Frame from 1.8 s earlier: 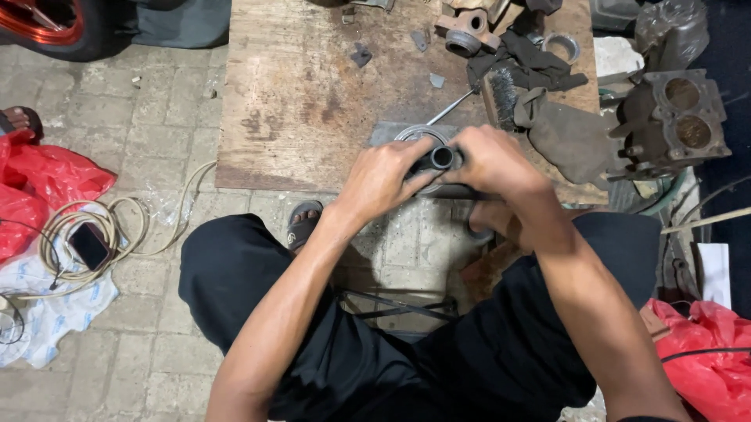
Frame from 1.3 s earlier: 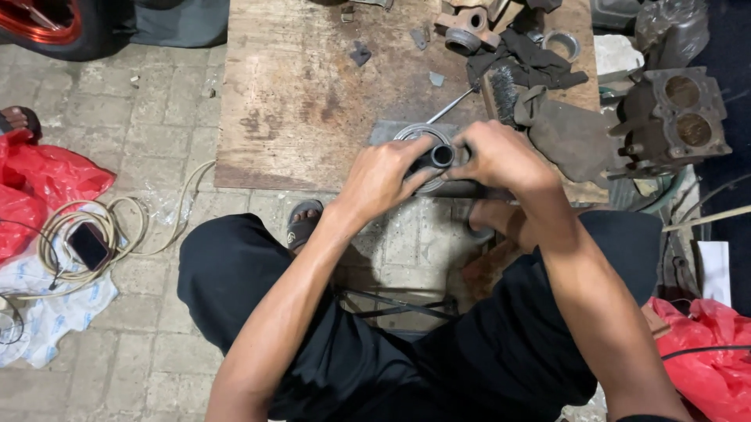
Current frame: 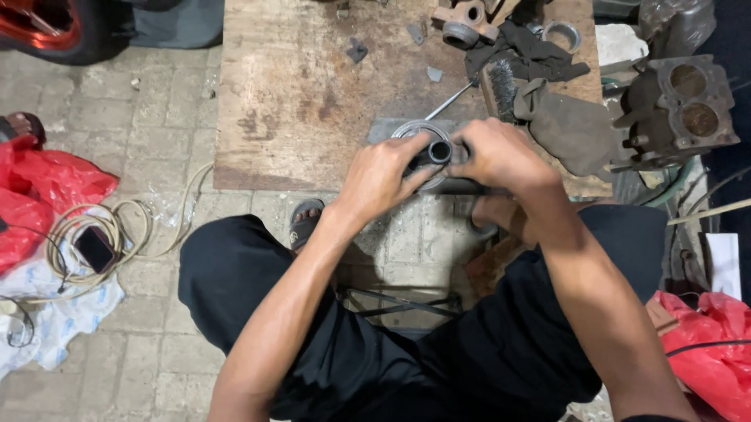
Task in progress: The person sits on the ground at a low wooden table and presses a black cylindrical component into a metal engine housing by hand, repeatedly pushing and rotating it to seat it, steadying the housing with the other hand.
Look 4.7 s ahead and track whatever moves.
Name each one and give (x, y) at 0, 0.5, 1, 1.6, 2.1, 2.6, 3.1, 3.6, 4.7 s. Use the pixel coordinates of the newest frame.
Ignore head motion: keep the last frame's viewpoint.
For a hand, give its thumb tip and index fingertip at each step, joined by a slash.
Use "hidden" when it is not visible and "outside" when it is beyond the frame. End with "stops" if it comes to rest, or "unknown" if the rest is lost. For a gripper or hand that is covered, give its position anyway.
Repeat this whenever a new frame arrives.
round metal housing with black cylindrical shaft: (429, 156) (431, 159) (438, 162) (432, 150) (430, 153) (428, 146) (429, 145) (432, 149) (438, 143)
left hand: (426, 173)/(424, 151) (426, 174)/(427, 149) (444, 178)/(450, 137) (431, 178)/(425, 127) (426, 203)/(416, 147) (431, 170)/(418, 130) (433, 163)/(420, 135) (431, 166)/(423, 147) (448, 161)/(430, 137)

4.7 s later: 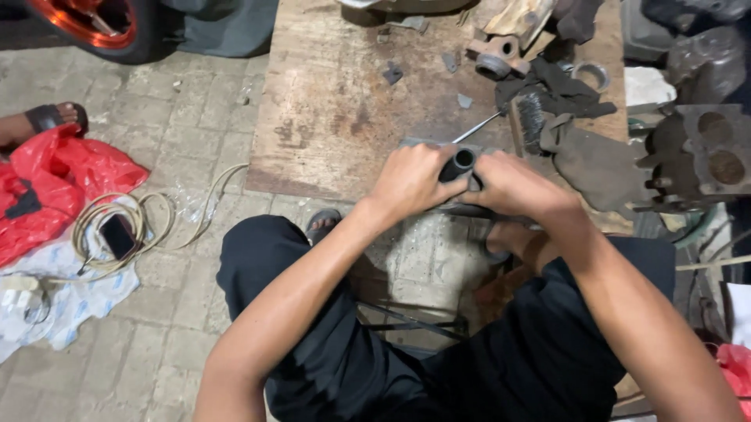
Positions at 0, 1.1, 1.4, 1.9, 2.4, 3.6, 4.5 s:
right hand: (451, 197)/(484, 191) (456, 202)/(480, 189) (465, 198)/(486, 185) (458, 203)/(480, 189) (449, 202)/(475, 184) (446, 203)/(467, 185) (453, 203)/(465, 185)

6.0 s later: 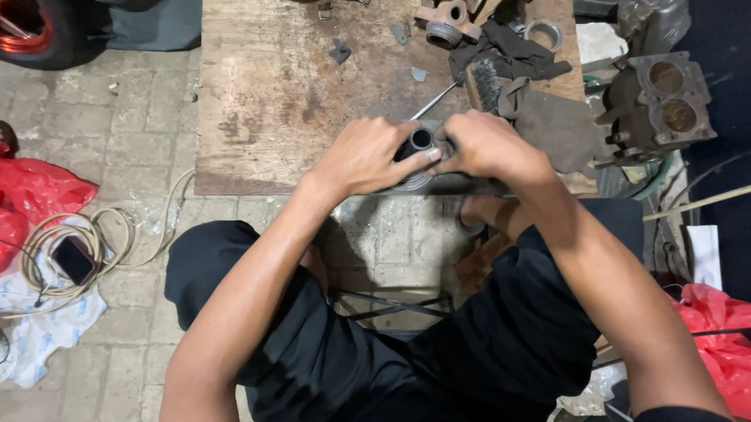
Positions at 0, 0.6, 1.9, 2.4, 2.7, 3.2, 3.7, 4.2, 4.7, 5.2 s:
small grey piece of sandpaper: (446, 149) hidden (455, 152) (444, 164) (445, 163) (446, 160) (447, 157) (441, 161) stops
left hand: (431, 157)/(413, 146) (435, 160)/(411, 154) (431, 154)/(407, 159) (421, 164)/(407, 161) (420, 165)/(408, 160) (424, 167)/(408, 164) (410, 164)/(416, 149) (410, 166)/(415, 146) stops
right hand: (433, 171)/(449, 161) (413, 178)/(435, 167) (448, 170)/(446, 160) (432, 173)/(437, 170) (431, 173)/(435, 168) (431, 178)/(437, 170) (435, 179)/(437, 163) (435, 180)/(442, 166) (424, 184)/(436, 168) (426, 176)/(438, 162)

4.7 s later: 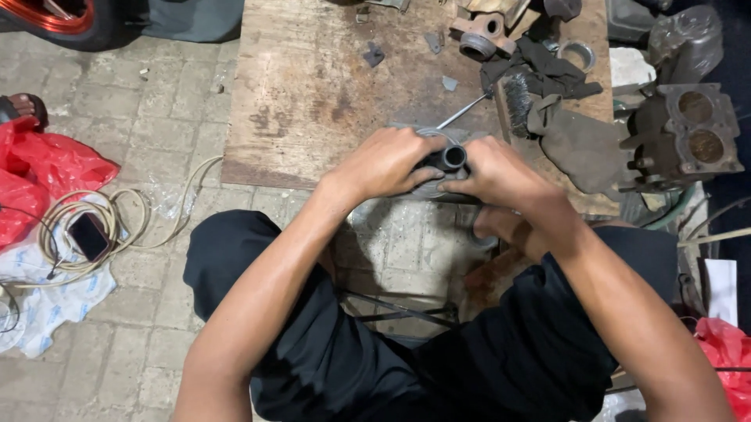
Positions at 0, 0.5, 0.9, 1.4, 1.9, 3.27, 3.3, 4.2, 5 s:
right hand: (446, 192)/(458, 177) (449, 184)/(461, 171) (443, 191)/(456, 171) (450, 188)/(463, 173) (455, 186)/(474, 171) (458, 183)/(468, 169) (460, 183)/(470, 169) (440, 186)/(462, 171) (450, 187)/(465, 169)

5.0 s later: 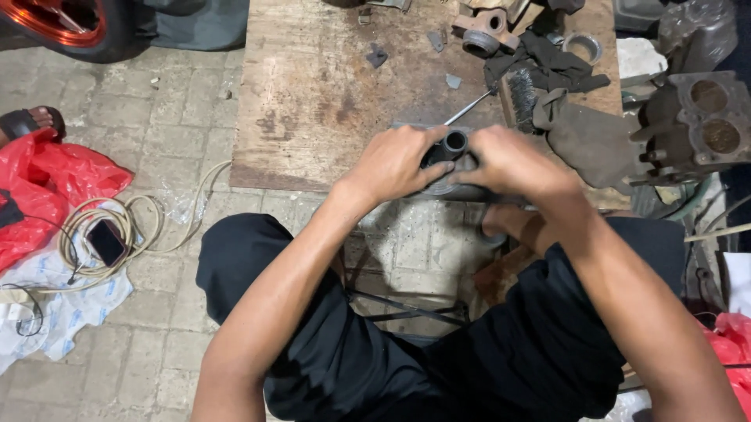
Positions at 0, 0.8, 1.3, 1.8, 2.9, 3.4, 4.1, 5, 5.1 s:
right hand: (454, 184)/(469, 165) (471, 179)/(485, 163) (464, 179)/(474, 164) (448, 185)/(468, 173) (468, 175)/(479, 153) (466, 180)/(478, 156) (461, 176)/(474, 155) (448, 181)/(461, 158) (458, 177)/(461, 147)

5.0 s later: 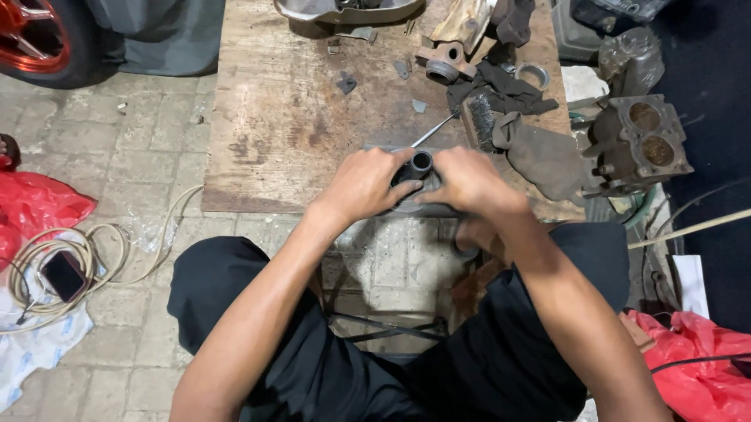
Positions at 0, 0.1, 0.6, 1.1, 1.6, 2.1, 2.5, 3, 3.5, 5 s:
small grey piece of sandpaper: (432, 182) (439, 171) (442, 175) (436, 185) (432, 189) (435, 185) (435, 187) (437, 181) (443, 178) (445, 203)
right hand: (420, 199)/(432, 177) (429, 195)/(431, 167) (435, 196)/(442, 172) (424, 199)/(437, 181) (414, 204)/(431, 194) (415, 205)/(427, 185) (416, 207)/(430, 188) (424, 200)/(440, 189) (433, 199)/(447, 190) (439, 203)/(439, 201)

